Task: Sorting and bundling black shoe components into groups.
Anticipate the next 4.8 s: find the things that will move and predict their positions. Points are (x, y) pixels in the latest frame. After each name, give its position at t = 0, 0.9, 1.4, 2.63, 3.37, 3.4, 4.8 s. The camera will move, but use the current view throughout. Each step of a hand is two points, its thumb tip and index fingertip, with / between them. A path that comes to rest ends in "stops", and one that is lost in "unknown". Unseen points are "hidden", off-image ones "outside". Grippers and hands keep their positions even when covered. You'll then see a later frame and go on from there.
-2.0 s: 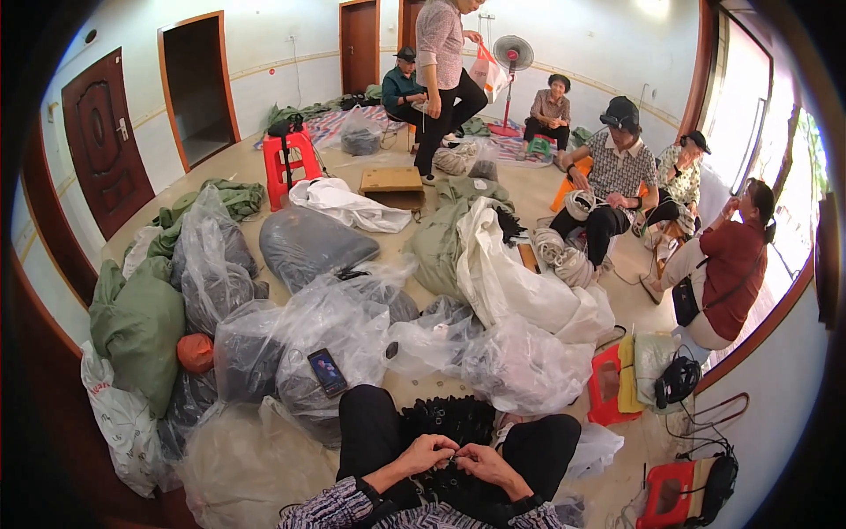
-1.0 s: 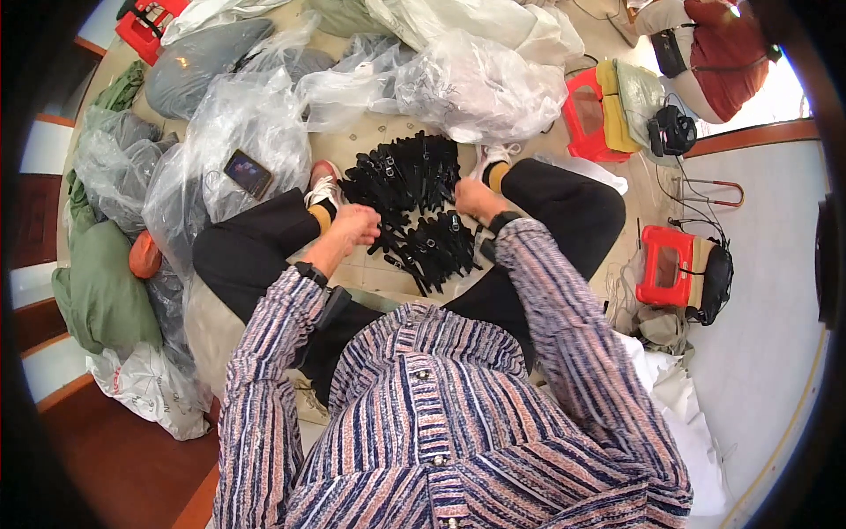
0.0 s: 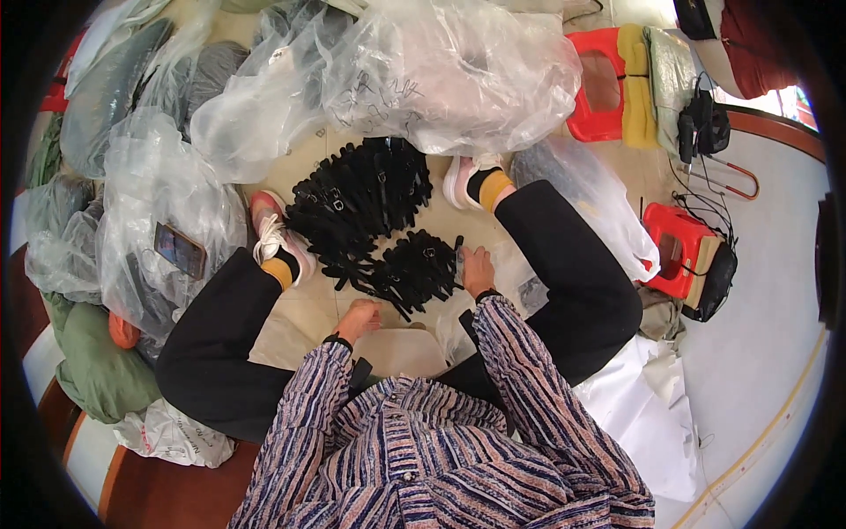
bundle of black straps: (418, 270) (411, 267) (395, 249) (407, 252) (434, 287) (436, 298) (709, 312)
white plastic bag: (595, 198) (595, 198) (595, 198) (595, 198) (595, 198) (595, 198) (622, 252)
left hand: (379, 303)/(378, 306) (389, 305)/(388, 304) (404, 273)/(394, 280) (405, 256)/(425, 268) (329, 235)/(337, 237) (312, 226)/(320, 227) (615, 246)/(613, 198)
right hand: (468, 269)/(465, 253) (442, 280)/(454, 260) (407, 293)/(423, 258) (406, 283)/(406, 275) (441, 322)/(429, 309) (436, 338)/(421, 319) (691, 311)/(696, 287)

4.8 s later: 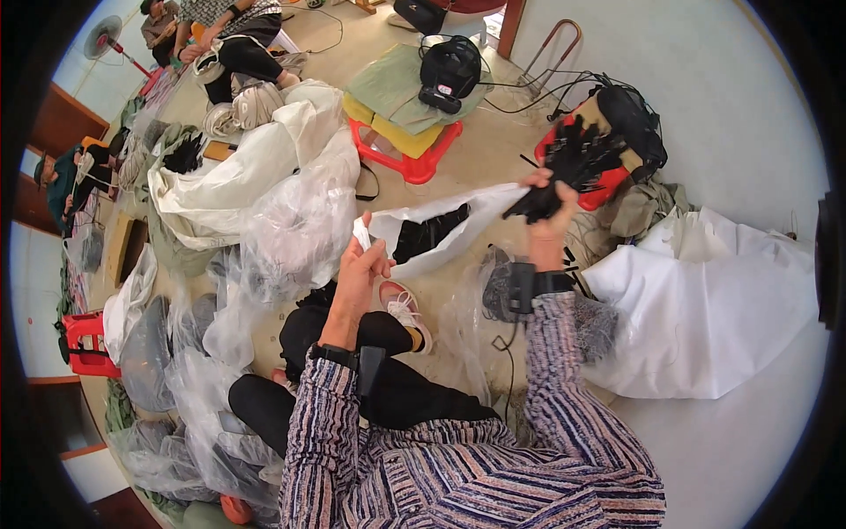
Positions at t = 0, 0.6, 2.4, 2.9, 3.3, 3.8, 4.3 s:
bundle of black straps: (568, 165) (616, 293) (446, 284) (434, 281) (438, 297) (450, 299) (424, 294)
white plastic bag: (439, 231) (465, 288) (470, 291) (460, 289) (460, 291) (465, 288) (427, 293)
left hand: (381, 245)/(373, 219) (410, 319)/(393, 262) (416, 316)/(399, 252) (418, 325)/(402, 265) (416, 319)/(396, 260) (419, 317)/(401, 262) (407, 310)/(390, 265)
right hand: (562, 187)/(547, 166) (604, 335)/(602, 305) (454, 323)/(444, 314) (434, 308)/(467, 279) (458, 311)/(469, 291) (467, 312)/(471, 309) (460, 312)/(463, 311)

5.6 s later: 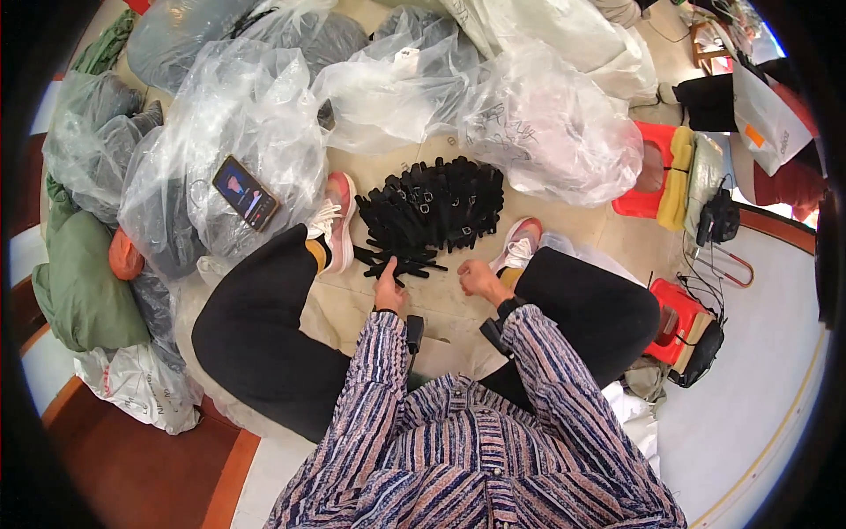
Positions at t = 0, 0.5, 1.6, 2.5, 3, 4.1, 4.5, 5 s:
thick bundle of black buckled straps: (397, 235) (391, 238) (385, 243) (384, 244) (373, 235) (379, 223) (386, 219) (398, 211)
left hand: (392, 258)/(389, 275) (387, 250)/(384, 256) (388, 274)/(382, 269) (398, 280)/(393, 277) (382, 292)/(365, 273) (375, 251)/(351, 235) (398, 237)/(367, 223) (402, 221)/(365, 217)
right hand: (460, 276)/(457, 272) (421, 287)/(428, 271) (419, 268)/(414, 263) (403, 295)/(398, 286) (399, 255)/(389, 241) (394, 251)/(391, 244) (473, 232)/(483, 223) (457, 223)/(485, 204)

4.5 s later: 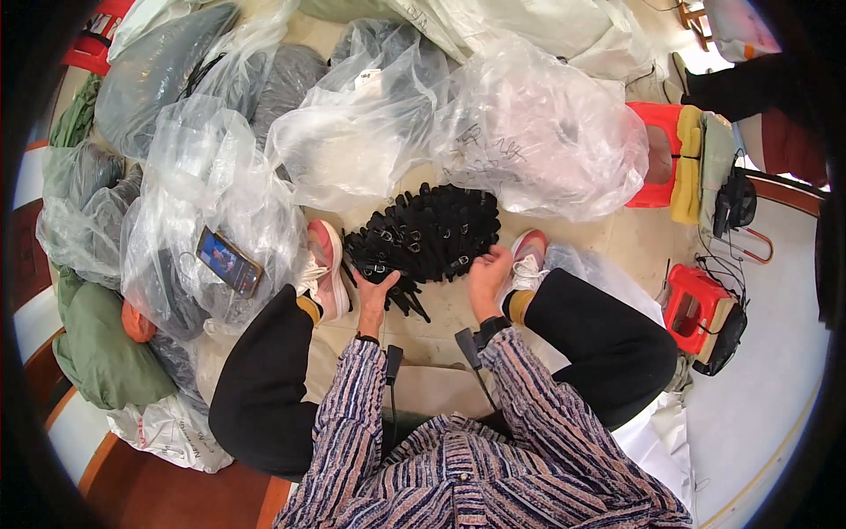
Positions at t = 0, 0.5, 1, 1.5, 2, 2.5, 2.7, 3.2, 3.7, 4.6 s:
thick bundle of black buckled straps: (383, 254) (394, 245) (394, 245) (400, 243) (399, 239) (391, 240) (397, 238) (408, 231) (412, 225) (475, 314)
left hand: (397, 273)/(366, 259) (399, 256)/(363, 252) (408, 253)/(374, 240) (398, 259)/(381, 249) (404, 254)/(392, 240) (373, 252)/(388, 242) (358, 253)/(392, 241) (373, 251)/(399, 252) (375, 247)/(404, 250) (380, 251)/(418, 247)
right hand: (474, 258)/(484, 246) (457, 250)/(485, 224) (459, 242)/(498, 212) (421, 260)/(451, 234) (408, 269)/(440, 230) (392, 281)/(425, 232) (389, 281)/(432, 226) (403, 266)/(442, 222) (417, 262)/(447, 229) (462, 346)/(446, 326)

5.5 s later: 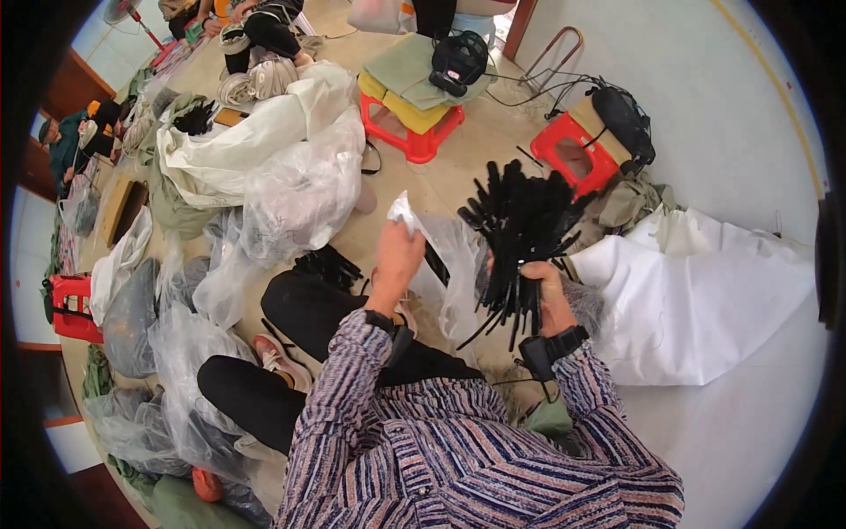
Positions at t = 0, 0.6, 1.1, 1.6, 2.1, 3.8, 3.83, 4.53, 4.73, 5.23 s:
white plastic bag: (443, 264) (433, 246) (451, 249) (433, 254) (429, 255) (398, 248) stops
thick bundle of black buckled straps: (520, 238) (428, 269) (451, 254) (439, 243) (409, 257) hidden hidden hidden hidden hidden
small bunch of black straps: hidden hidden hidden hidden hidden hidden hidden (347, 330) (347, 330) (320, 356)
left hand: (418, 231)/(406, 225) (383, 226)/(395, 215) (416, 247)/(420, 232) (419, 253)/(424, 236) (405, 235)/(390, 206) (352, 251)/(355, 242) (340, 251)/(345, 242) (337, 334)/(341, 330) (352, 344)/(352, 341) (327, 355)/(328, 359)
right hand: (523, 270)/(494, 248) (452, 300)/(431, 277) (463, 256)/(462, 257) (446, 239)/(441, 228) (400, 266)/(410, 266) (418, 262)/(415, 256) (413, 255)/(411, 252) (369, 299)/(366, 302) (377, 320)/(367, 317) (359, 320)/(359, 314)

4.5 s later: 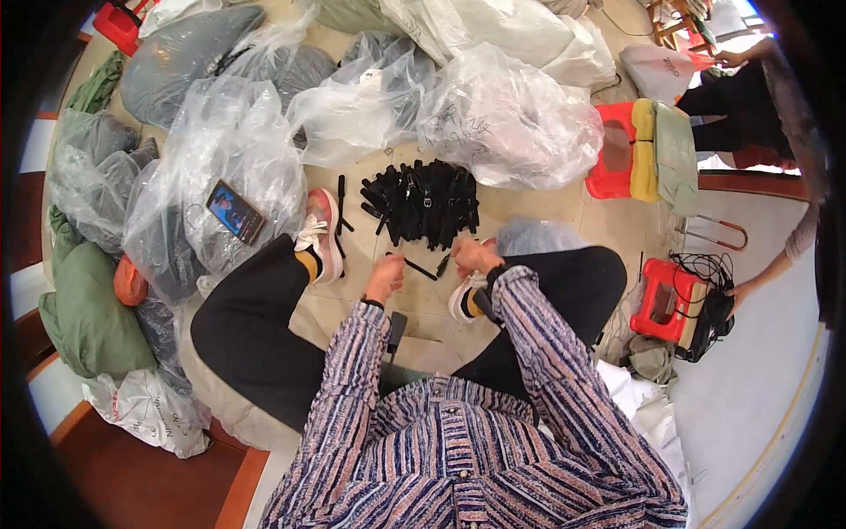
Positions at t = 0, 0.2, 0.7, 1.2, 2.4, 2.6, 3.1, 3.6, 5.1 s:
small bunch of black straps: (426, 268) (426, 268) (371, 269) (430, 226) (412, 264) (432, 289) (438, 258) (521, 232) (493, 237)
left hand: (400, 259)/(403, 255) (404, 276)/(399, 269) (371, 267)/(365, 269) (342, 221)/(339, 212) (395, 237)/(401, 208) (419, 263)/(425, 233) (423, 221)/(447, 209) (318, 250)/(319, 252) (355, 226)/(334, 219)
right hand: (460, 257)/(451, 254) (447, 277)/(435, 263) (435, 267)/(438, 260) (430, 221)/(428, 207) (437, 245)/(443, 226) (445, 247)/(446, 234) (428, 253)/(428, 229) (510, 231)/(512, 225) (482, 244)/(482, 241)

